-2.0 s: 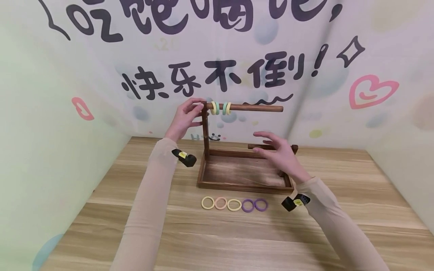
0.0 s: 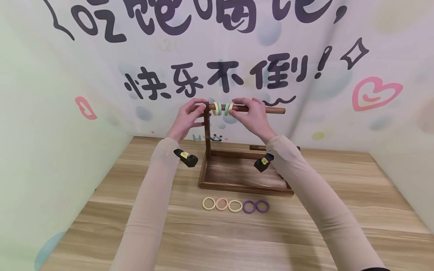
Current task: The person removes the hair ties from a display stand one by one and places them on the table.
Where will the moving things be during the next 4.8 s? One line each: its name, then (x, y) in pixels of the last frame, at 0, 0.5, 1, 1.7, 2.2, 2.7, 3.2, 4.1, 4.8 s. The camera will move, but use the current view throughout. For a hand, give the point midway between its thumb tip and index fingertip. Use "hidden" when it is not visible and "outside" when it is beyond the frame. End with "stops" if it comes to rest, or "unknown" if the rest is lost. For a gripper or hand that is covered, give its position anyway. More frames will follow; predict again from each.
yellow hair tie: (231, 108) (232, 107) (236, 106) (246, 105) (257, 105) (270, 106) (283, 106) (295, 118) (294, 135)
right hand: (231, 106) (229, 106) (233, 104) (244, 104) (255, 104) (268, 105) (280, 104) (291, 115) (291, 133)

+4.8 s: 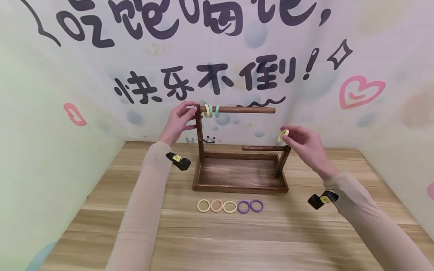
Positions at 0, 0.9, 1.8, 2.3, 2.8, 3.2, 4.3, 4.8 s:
yellow hair tie: (283, 135) (284, 165) (274, 189) (269, 199) (272, 202) (269, 205) stops
right hand: (281, 133) (282, 163) (272, 187) (267, 197) (271, 200) (270, 205) (263, 189) (255, 175)

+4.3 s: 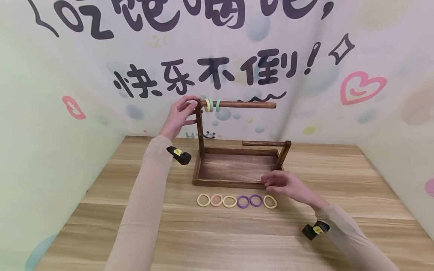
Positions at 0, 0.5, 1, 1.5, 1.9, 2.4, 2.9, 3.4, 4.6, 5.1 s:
green hair tie: (218, 105) (218, 105) (218, 105) (218, 105) (218, 105) (218, 105) (218, 105) (218, 104) (224, 102) (234, 102)
right hand: (264, 184) (256, 171) (247, 157) (239, 142) (236, 129) (230, 110) (222, 100) (217, 101) (222, 101) (232, 101)

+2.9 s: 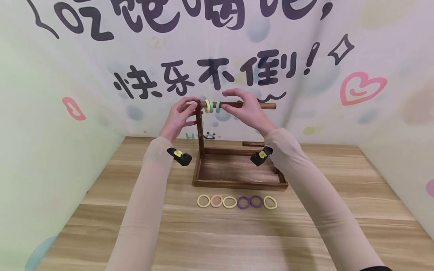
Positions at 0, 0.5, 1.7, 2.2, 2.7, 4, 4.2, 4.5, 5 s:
green hair tie: (218, 106) (218, 105) (224, 103) (234, 102) (244, 103) (274, 104) (276, 104) (280, 107) (287, 116)
right hand: (221, 100) (217, 102) (222, 102) (232, 102) (241, 102) (271, 102) (274, 103) (278, 105) (285, 114)

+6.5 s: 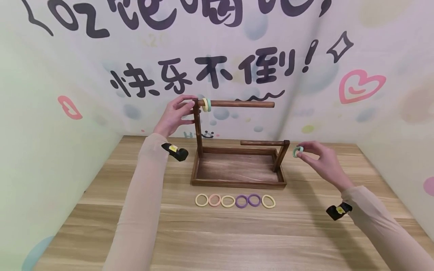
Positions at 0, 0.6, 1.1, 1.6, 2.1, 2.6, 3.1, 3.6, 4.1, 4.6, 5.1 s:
green hair tie: (298, 151) (294, 163) (286, 176) (281, 188) (280, 198) stops
right hand: (296, 150) (292, 163) (285, 174) (281, 187) (280, 197) (283, 197) (284, 199) (283, 191) (275, 183) (262, 176) (250, 167)

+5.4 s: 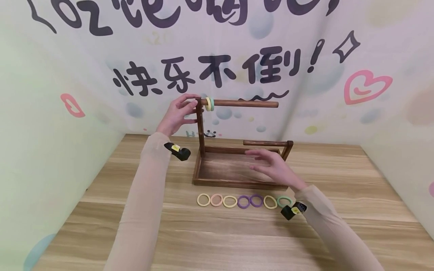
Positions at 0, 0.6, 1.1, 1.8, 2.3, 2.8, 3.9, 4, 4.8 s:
green hair tie: (212, 104) (212, 104) (212, 104) (212, 104) (212, 104) (212, 104) (218, 102) (220, 102) (240, 104)
right hand: (247, 160) (242, 142) (240, 125) (225, 106) (212, 102) (211, 101) (215, 100) (217, 100) (238, 101)

